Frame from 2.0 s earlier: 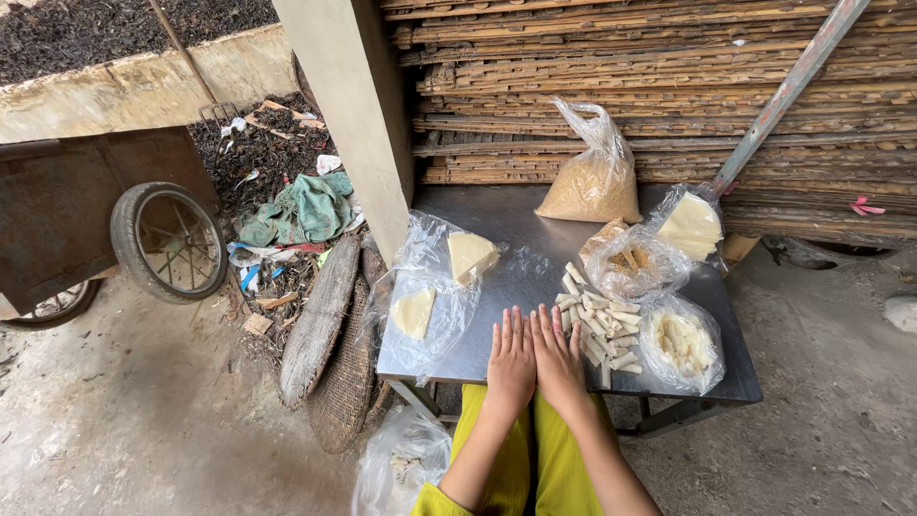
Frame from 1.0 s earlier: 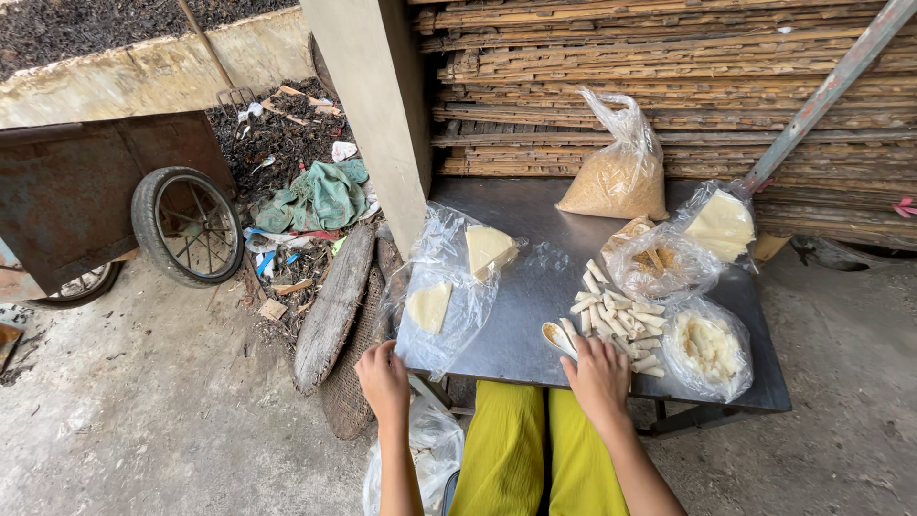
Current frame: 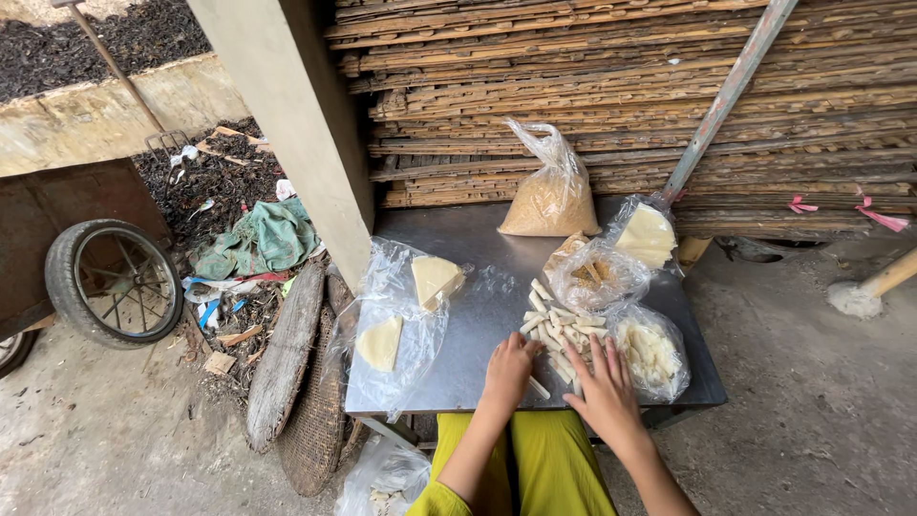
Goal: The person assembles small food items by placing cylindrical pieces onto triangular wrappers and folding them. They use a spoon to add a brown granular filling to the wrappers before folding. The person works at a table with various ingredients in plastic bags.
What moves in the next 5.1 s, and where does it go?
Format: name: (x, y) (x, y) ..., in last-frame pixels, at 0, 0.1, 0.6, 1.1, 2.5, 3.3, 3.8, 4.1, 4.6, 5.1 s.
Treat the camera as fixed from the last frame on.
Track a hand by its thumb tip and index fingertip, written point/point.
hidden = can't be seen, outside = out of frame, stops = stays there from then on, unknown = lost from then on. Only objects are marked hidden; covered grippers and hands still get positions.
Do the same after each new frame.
large handful of white rolls: (566, 335) (566, 335) (560, 340) (537, 339) (482, 396) (339, 511) (341, 495) (342, 501) (377, 491) (408, 470)
left hand: (527, 358)/(537, 344) (532, 353)/(535, 346) (552, 336)/(551, 313) (511, 332)/(515, 318) (459, 383)/(477, 365) (309, 509)/(313, 493) (304, 497)/(303, 481) (298, 504)/(297, 486) outside (353, 506)/(328, 488)
right hand: (563, 396)/(567, 338) (560, 389)/(565, 333) (558, 380)/(556, 324) (559, 367)/(542, 330) (479, 405)/(491, 368) (333, 486)/(324, 502) (331, 467)/(316, 479) (334, 466)/(320, 476) (366, 449)/(352, 451) (389, 425)/(376, 426)

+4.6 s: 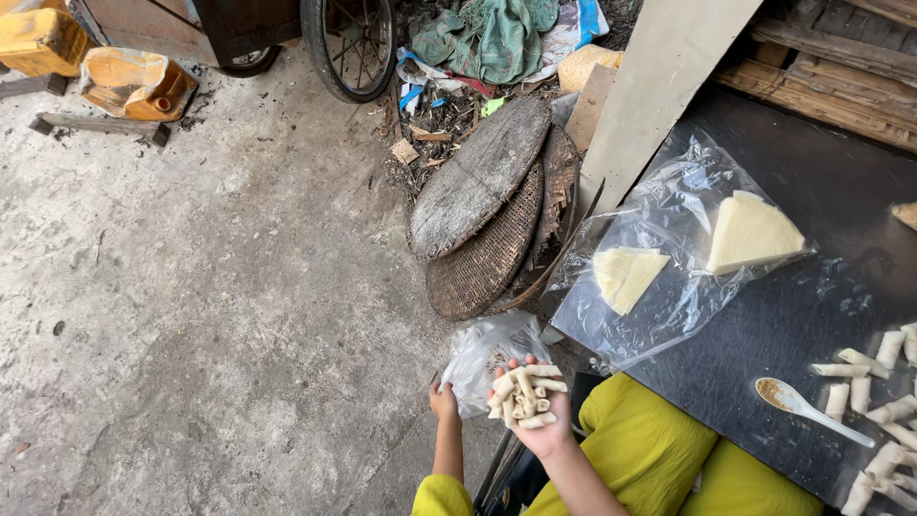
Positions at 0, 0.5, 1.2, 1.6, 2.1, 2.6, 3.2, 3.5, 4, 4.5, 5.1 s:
clear plastic bag of rolls: (491, 358) (487, 347) (487, 338) (493, 343) (488, 342) (490, 412) (519, 403) (537, 403) (504, 399) (502, 404) (511, 409)
large handful of white rolls: (524, 394) (562, 385) (554, 368) (542, 371) (502, 370) (493, 384) hidden hidden hidden hidden hidden
left hand: (433, 374)/(431, 370) (476, 368)/(459, 338) (474, 358)/(462, 349) (451, 325)/(449, 328) (465, 351)/(481, 341) (445, 398)/(453, 387) (505, 374)/(502, 344) (505, 373)/(495, 345) (469, 390)/(450, 385) (493, 411)/(486, 432) (479, 418)/(466, 399)
right hand: (545, 364)/(532, 360) (581, 357)/(569, 352) (573, 342)/(561, 340) (560, 345)/(547, 343) (516, 347)/(503, 346) (493, 338)/(482, 341) (693, 490)/(704, 465) (705, 491)/(708, 481) (704, 462)/(699, 457) (678, 464)/(685, 451) (511, 421)/(507, 414)

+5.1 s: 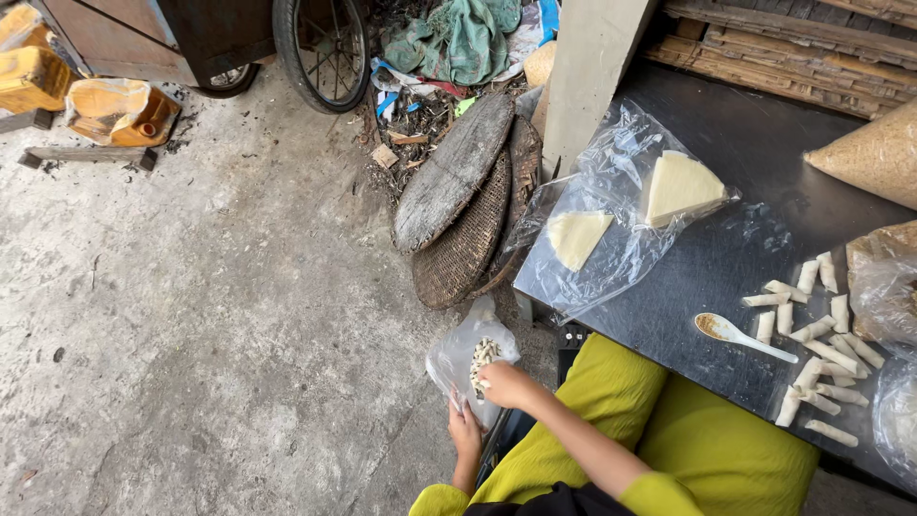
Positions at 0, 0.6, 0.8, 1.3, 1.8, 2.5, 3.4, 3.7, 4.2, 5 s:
clear plastic bag of rolls: (473, 363) (517, 375) (566, 392) (618, 443) (618, 443) (618, 443) (475, 401) (444, 388) (428, 380) (452, 377)
medium handful of white rolls: (828, 364) (828, 364) (828, 364) (838, 343) (836, 338) (858, 349) (487, 340) (485, 355) (482, 357) (482, 369)
left hand: (463, 390)/(450, 374) (463, 361)/(467, 370) (505, 353)/(509, 359) (514, 373)/(514, 368) (624, 367)/(630, 348) (826, 292)/(831, 270) (469, 360)/(470, 366) (475, 373)/(480, 376) (483, 383)/(483, 374) (415, 355)/(409, 354)
right hand: (491, 389)/(487, 384) (731, 384)/(777, 354) (772, 390)/(861, 358) (808, 354)/(856, 325) (815, 347)/(846, 320) (842, 343)/(877, 338) (491, 306)/(479, 322) (487, 319)/(477, 339) (466, 331)/(467, 351) (471, 335)/(465, 357)

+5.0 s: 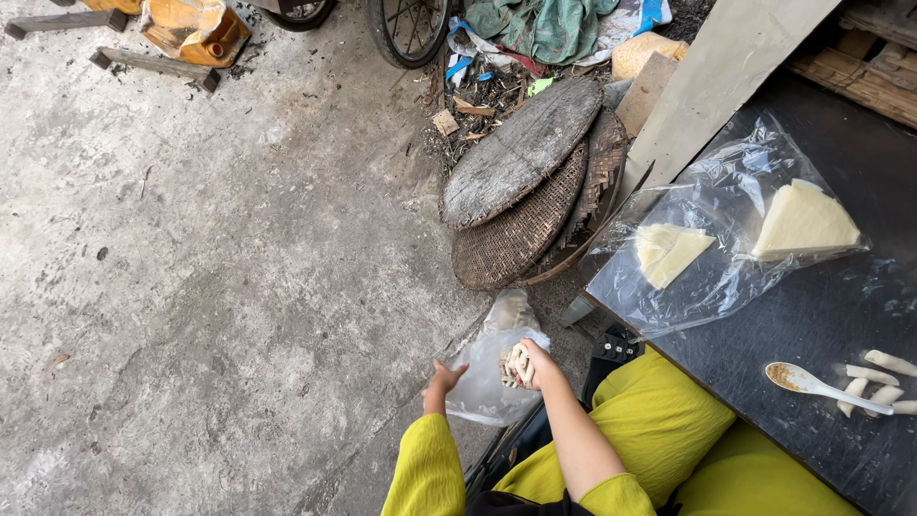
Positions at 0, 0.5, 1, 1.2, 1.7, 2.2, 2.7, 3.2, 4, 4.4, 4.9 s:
white plastic spoon: (820, 386) (820, 386) (820, 386) (820, 386) (820, 386) (820, 386) (817, 376) (797, 367) (797, 367) (797, 367) outside
clear plastic bag of rolls: (494, 370) (502, 355) (512, 359) (541, 364) (541, 364) (541, 364) (541, 364) (541, 364) (509, 365) (545, 370) (545, 370)
small handful of white rolls: (877, 384) (877, 384) (877, 384) (877, 384) (877, 384) (904, 368) (895, 407) (623, 409) (503, 358) hidden hidden
left hand: (455, 337)/(448, 335) (499, 310)/(496, 305) (504, 311)/(501, 300) (505, 319)/(499, 300) (581, 346)/(584, 335) (788, 407)/(813, 378) (816, 375)/(838, 378) (515, 331)/(507, 319) (465, 334)/(461, 337) (506, 335)/(487, 312) (620, 264)/(638, 254)
right hand: (517, 330)/(506, 351) (516, 333)/(513, 332) (552, 335)/(548, 328) (810, 396)/(810, 376) (873, 421)/(869, 338) (853, 391)/(879, 354) (879, 396)/(902, 409) (614, 418)/(619, 409) (498, 360)/(500, 346) (825, 397)/(872, 384) outside

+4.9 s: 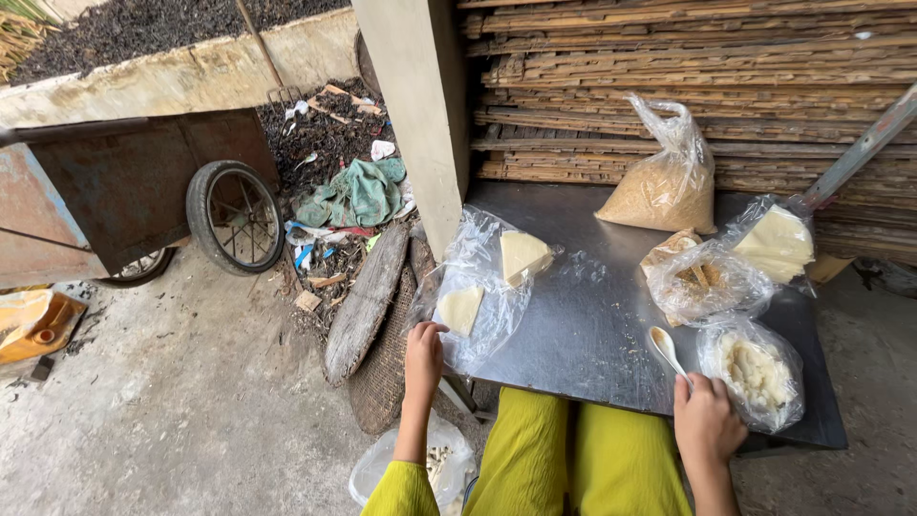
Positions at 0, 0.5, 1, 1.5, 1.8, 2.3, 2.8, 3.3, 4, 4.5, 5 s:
white plastic spoon: (669, 353) (685, 357) stops
thin stack of triangular wrappers: (458, 310) (471, 307) (445, 360) (526, 353) (526, 350) (524, 356) (527, 352) (530, 348) (542, 339) (536, 351) (532, 350)
triangular wrapper: hidden hidden hidden hidden hidden (526, 347) (581, 259) (590, 280) stops
triangular wrapper: hidden hidden hidden hidden hidden hidden hidden hidden (580, 382) (591, 273) (584, 295)
left hand: (437, 339)/(444, 326) (453, 311)/(450, 302) (437, 351)/(435, 349) (511, 356)/(500, 341) (506, 366)/(500, 359) (501, 352)/(497, 351) (505, 365)/(502, 343) (510, 366)/(511, 359) (578, 363)/(579, 356) (541, 341)/(532, 327) (525, 373)/(526, 365)
right hand: (682, 378)/(693, 377) (686, 385)/(697, 376) (628, 383)/(626, 370) (606, 398)/(602, 383) (546, 389)/(545, 372) (542, 358)/(543, 357) (594, 271)/(593, 270) (634, 332)/(632, 303) (589, 400)/(601, 359) (599, 275)/(600, 269) (595, 312)/(596, 306)

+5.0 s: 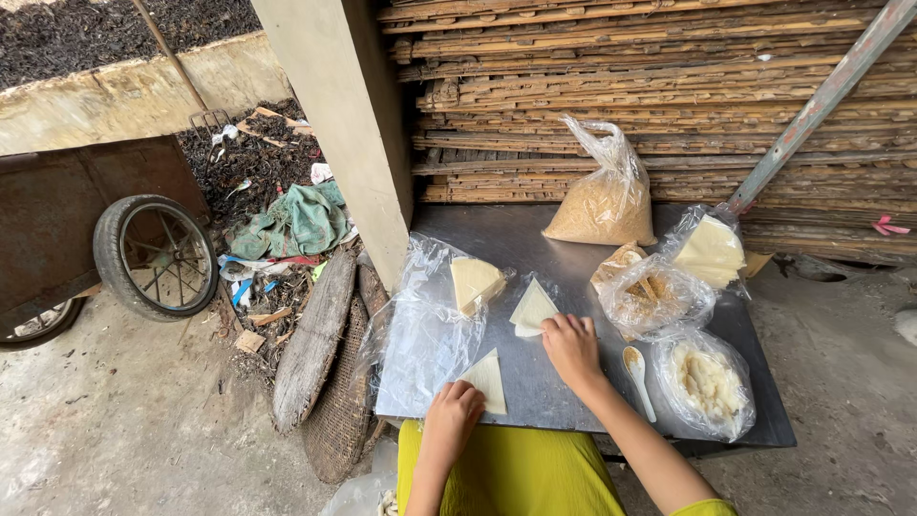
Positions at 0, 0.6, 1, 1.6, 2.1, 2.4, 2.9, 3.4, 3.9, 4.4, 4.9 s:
thin stack of triangular wrappers: (486, 383) (483, 387) (483, 384) (496, 386) (539, 382) (542, 345) (548, 355) (544, 360) (541, 332) (536, 354) (537, 364)
triangular wrapper: hidden (482, 380) (531, 328) (543, 344) stops
left hand: (480, 408)/(480, 400) (473, 391)/(470, 379) (473, 411)/(470, 388) (485, 404)/(480, 394) (534, 367)/(532, 361) (523, 354)/(520, 337) (522, 359)/(517, 354) (531, 366)/(516, 345) (525, 343)/(526, 326) (528, 382)/(525, 371) (503, 418)/(503, 400)
right hand: (545, 333)/(546, 326) (486, 386)/(486, 380) (549, 337)/(548, 331) (552, 394)/(542, 351) (554, 363)/(552, 365) (561, 346)/(560, 343) (576, 374)/(572, 364) (569, 381)/(567, 372) (557, 343)/(554, 334) (553, 377)/(550, 370) (568, 403)/(564, 369)

